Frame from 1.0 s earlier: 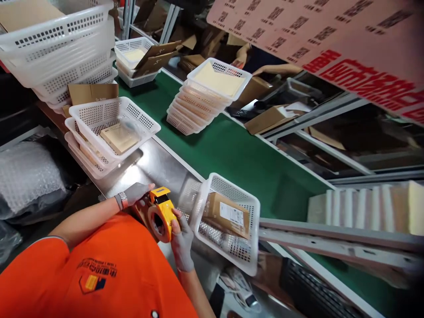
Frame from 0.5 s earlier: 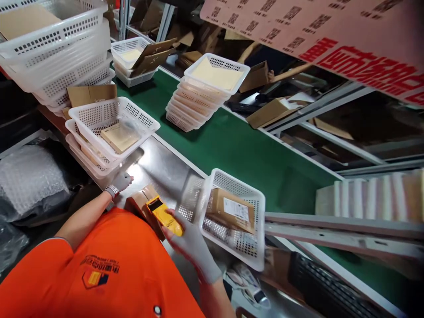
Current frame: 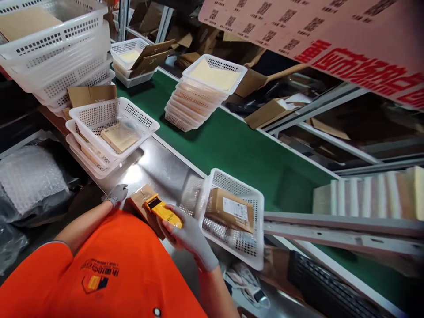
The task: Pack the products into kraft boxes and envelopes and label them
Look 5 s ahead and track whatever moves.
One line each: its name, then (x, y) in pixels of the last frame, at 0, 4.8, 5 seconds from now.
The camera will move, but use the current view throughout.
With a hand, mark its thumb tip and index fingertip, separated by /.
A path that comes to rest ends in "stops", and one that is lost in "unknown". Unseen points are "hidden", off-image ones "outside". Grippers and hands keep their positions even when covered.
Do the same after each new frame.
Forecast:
yellow tape dispenser: (162, 214) (185, 221) (185, 221)
left hand: (134, 187)/(133, 190) (121, 168)/(125, 161) (104, 135)/(96, 126)
right hand: (164, 221)/(164, 208) (133, 116)/(137, 124) (127, 127)/(128, 135)

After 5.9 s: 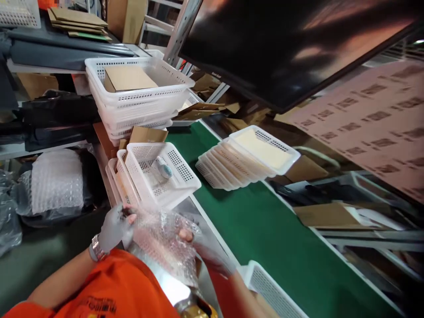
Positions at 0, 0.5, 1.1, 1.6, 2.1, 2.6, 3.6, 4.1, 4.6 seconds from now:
bubble wrap pouch: (161, 237) (145, 245) (131, 230) (149, 239) (165, 269) (190, 304) (185, 271) (215, 274) (180, 248)
round white jar: (162, 169) (162, 169) (161, 170) (198, 175) (205, 287) (219, 305) (193, 279) (221, 284) (184, 251)
left hand: (136, 216)/(130, 215) (136, 234)/(133, 239) (117, 216)/(115, 228) (137, 224)/(129, 234) (162, 247)/(158, 254) (182, 266)/(172, 270) (185, 285)/(177, 287) (224, 284)/(216, 289) unknown

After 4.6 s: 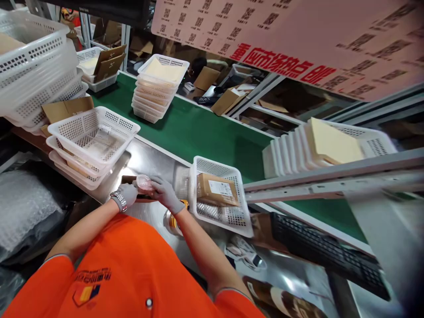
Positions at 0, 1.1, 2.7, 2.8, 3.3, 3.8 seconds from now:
small kraft shipping box: (137, 190) (141, 198) (160, 195) (159, 193) (148, 188) (138, 182)
right hand: (152, 189)/(145, 186) (144, 193)/(140, 194) (150, 191)/(149, 189) (150, 192)/(149, 190) (153, 191)/(149, 193) (155, 197)/(156, 192)

